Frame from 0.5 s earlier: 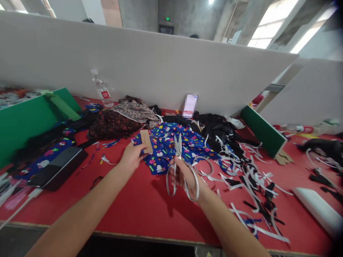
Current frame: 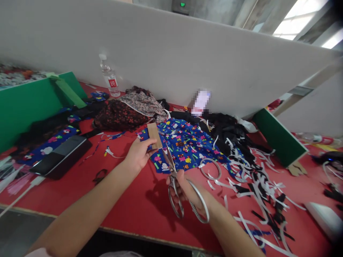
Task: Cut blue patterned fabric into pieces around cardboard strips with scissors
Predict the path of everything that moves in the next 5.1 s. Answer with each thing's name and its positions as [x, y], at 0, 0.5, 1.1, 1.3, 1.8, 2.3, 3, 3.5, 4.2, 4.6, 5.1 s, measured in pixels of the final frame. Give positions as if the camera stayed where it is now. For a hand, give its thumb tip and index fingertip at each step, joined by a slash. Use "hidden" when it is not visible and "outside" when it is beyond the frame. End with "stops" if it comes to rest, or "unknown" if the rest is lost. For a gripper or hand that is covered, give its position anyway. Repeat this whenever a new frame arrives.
large metal scissors: [176, 178] [177, 176] [176, 176] [177, 175] [177, 175] [177, 175] [177, 174] [178, 172] [178, 171] stops
cardboard strip with folded blue patterned fabric: [153, 137] [157, 140] [157, 140] [156, 140] [156, 140] [156, 139] [158, 141] [159, 142] [161, 144] stops
left hand: [158, 140]/[154, 134] [163, 144]/[158, 137] [162, 144]/[157, 137] [162, 144]/[157, 137] [161, 143]/[157, 136] [161, 143]/[158, 136] [164, 145]/[159, 136] [165, 145]/[160, 136] [166, 147]/[162, 138] stops
right hand: [179, 168]/[170, 184] [175, 170]/[170, 182] [176, 169]/[170, 182] [176, 170]/[170, 182] [178, 168]/[170, 181] [178, 169]/[170, 182] [179, 167]/[171, 179] [179, 166]/[170, 178] [180, 164]/[170, 176] stops

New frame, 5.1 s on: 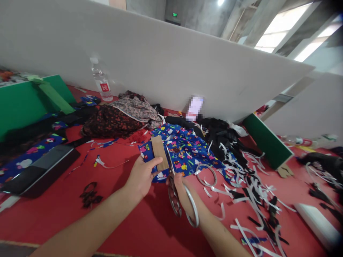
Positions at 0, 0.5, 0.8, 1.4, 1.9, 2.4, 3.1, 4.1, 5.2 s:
large metal scissors: [175, 178] [175, 179] [175, 179] [177, 177] [177, 176] [176, 177] [177, 176] [179, 175] [180, 174]
cardboard strip with folded blue patterned fabric: [158, 153] [159, 156] [159, 155] [161, 158] [162, 159] [162, 159] [162, 161] [164, 162] [165, 164]
left hand: [164, 158]/[158, 147] [166, 160]/[159, 148] [166, 160]/[160, 149] [167, 162]/[163, 154] [167, 164]/[162, 155] [168, 164]/[164, 156] [168, 165]/[164, 157] [169, 167]/[164, 156] [170, 168]/[164, 156]
right hand: [177, 171]/[166, 184] [177, 172]/[167, 185] [176, 172]/[167, 185] [178, 169]/[169, 182] [179, 169]/[168, 182] [180, 169]/[167, 182] [179, 168]/[168, 182] [182, 166]/[173, 185] [183, 166]/[175, 183]

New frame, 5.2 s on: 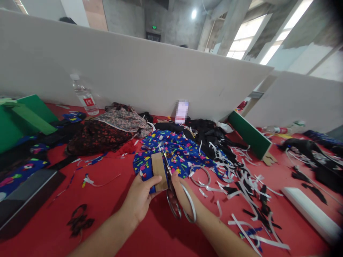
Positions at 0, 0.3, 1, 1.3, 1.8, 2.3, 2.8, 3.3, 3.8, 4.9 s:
large metal scissors: [173, 180] [174, 179] [174, 178] [176, 178] [192, 163] [196, 164] [185, 170] [182, 170] [183, 175] [187, 185]
cardboard strip with folded blue patterned fabric: [157, 172] [158, 173] [159, 175] [159, 175] [169, 184] [171, 187] [162, 197] [159, 198] [147, 185] [153, 188]
left hand: [162, 175]/[156, 165] [162, 177]/[157, 166] [164, 179]/[159, 168] [164, 179]/[159, 167] [172, 191]/[168, 175] [175, 197]/[170, 176] [172, 185]/[173, 172] [169, 183]/[171, 174] [159, 174]/[159, 167] [162, 180]/[161, 177]

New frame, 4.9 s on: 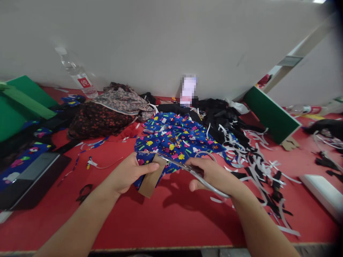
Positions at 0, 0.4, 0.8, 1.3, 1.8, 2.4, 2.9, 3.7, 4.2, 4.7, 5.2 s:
large metal scissors: [190, 171] [188, 170] [187, 170] [187, 169] [186, 169] [184, 168] [184, 169] [184, 168] [183, 169] [185, 157] [187, 158]
cardboard strip with folded blue patterned fabric: [152, 173] [151, 174] [149, 173] [148, 171] [146, 171] [148, 172] [147, 173] [147, 175] [147, 175] [155, 181] [162, 181]
left hand: [162, 166]/[162, 162] [161, 166]/[161, 161] [160, 165]/[161, 160] [159, 164]/[159, 160] [158, 164]/[158, 158] [159, 165]/[159, 163] [158, 165]/[159, 160] [159, 167]/[161, 163] [159, 168]/[160, 163] [166, 176]/[168, 153] [162, 175]/[165, 175]
right hand: [187, 190]/[187, 173] [185, 192]/[187, 175] [183, 191]/[190, 176] [184, 189]/[188, 173] [182, 190]/[190, 176] [182, 188]/[186, 173] [181, 189]/[189, 175] [180, 188]/[186, 173] [179, 186]/[186, 173] [177, 170]/[179, 158] [178, 170]/[176, 158]

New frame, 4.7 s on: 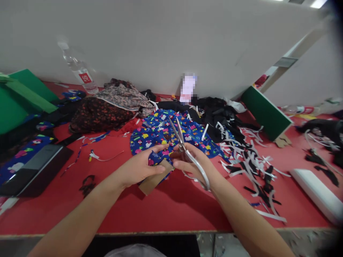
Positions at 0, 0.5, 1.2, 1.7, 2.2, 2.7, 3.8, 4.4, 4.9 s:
large metal scissors: [185, 151] [187, 152] [194, 153] [197, 148] [183, 163] [192, 153] [180, 172] [179, 170] [178, 169]
cardboard strip with folded blue patterned fabric: [156, 172] [162, 172] [164, 150] [168, 162] [171, 189] [173, 176] [135, 137] [140, 140] [141, 140]
left hand: [167, 167]/[169, 147] [163, 166]/[165, 167] [168, 153]/[166, 141] [170, 162]/[170, 153] [172, 189]/[180, 180] [177, 178]/[181, 164] [143, 135]/[141, 126] [149, 139]/[144, 128] [148, 139]/[145, 129]
right hand: [178, 163]/[179, 151] [178, 163]/[176, 152] [179, 155]/[183, 155] [180, 154]/[186, 145] [178, 172]/[176, 163] [181, 158]/[184, 150] [177, 172]/[174, 178] [177, 170]/[173, 178] [176, 170]/[172, 177]

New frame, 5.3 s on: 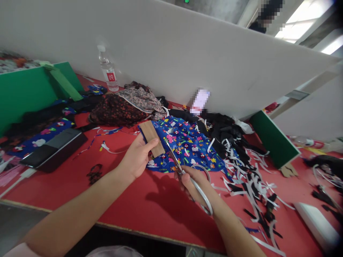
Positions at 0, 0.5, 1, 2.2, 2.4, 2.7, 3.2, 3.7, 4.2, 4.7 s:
cardboard strip with folded blue patterned fabric: [153, 138] [153, 138] [152, 138] [153, 140] [153, 140] [153, 140] [153, 139] [156, 142] [156, 142] [158, 145]
left hand: [162, 139]/[159, 129] [162, 139]/[158, 127] [161, 138]/[157, 127] [161, 139]/[159, 131] [161, 139]/[159, 131] [161, 139]/[159, 130] [161, 139]/[159, 130] [163, 142]/[161, 132] [164, 142]/[162, 132] [165, 144]/[164, 135]

